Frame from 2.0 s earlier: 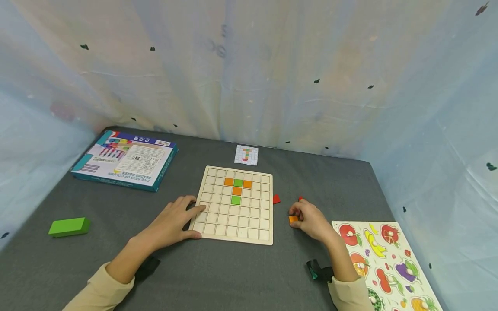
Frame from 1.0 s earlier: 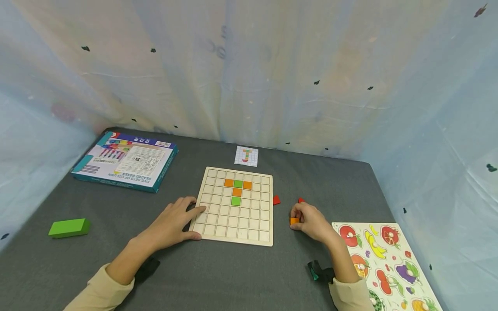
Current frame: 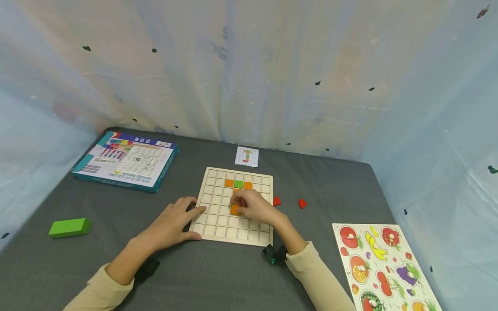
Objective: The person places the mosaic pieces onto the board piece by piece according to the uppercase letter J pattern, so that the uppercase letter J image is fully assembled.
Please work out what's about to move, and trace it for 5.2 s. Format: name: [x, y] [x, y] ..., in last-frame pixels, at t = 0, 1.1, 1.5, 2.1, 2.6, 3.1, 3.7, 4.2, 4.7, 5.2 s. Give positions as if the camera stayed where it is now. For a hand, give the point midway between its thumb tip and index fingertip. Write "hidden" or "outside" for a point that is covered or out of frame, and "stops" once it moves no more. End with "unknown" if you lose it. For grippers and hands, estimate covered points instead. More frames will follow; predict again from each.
right hand: [230, 210] [230, 211] [229, 212] [229, 211] [229, 213] [256, 202] [300, 202] stops

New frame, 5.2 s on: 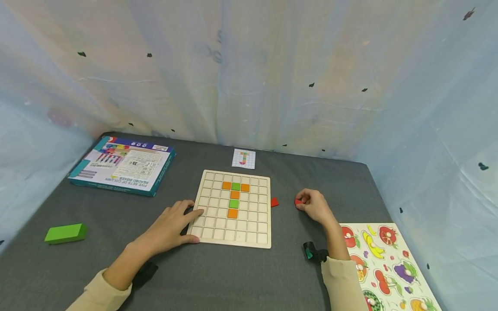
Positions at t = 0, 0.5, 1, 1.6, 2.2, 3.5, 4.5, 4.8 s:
red quarter-circle tile: [298, 202] [267, 203] [232, 220] stops
right hand: [293, 203] [261, 204] [229, 220] [225, 225] [224, 224] [224, 224] [274, 199] [271, 202]

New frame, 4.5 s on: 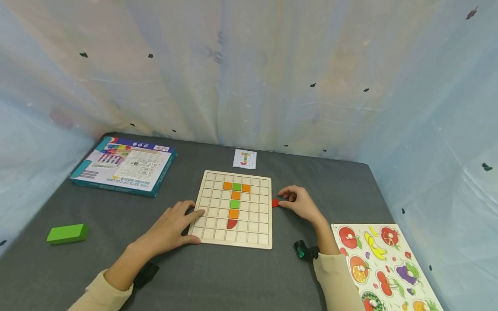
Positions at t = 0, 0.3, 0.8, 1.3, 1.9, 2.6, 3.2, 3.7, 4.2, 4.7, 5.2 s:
red quarter-circle tile: [275, 203] [275, 203] [277, 203] [279, 203] [262, 199] [222, 220] stops
right hand: [275, 200] [272, 202] [273, 204] [275, 205] [255, 201] [215, 223] [215, 223] [215, 223] [215, 222] [214, 225] [222, 239]

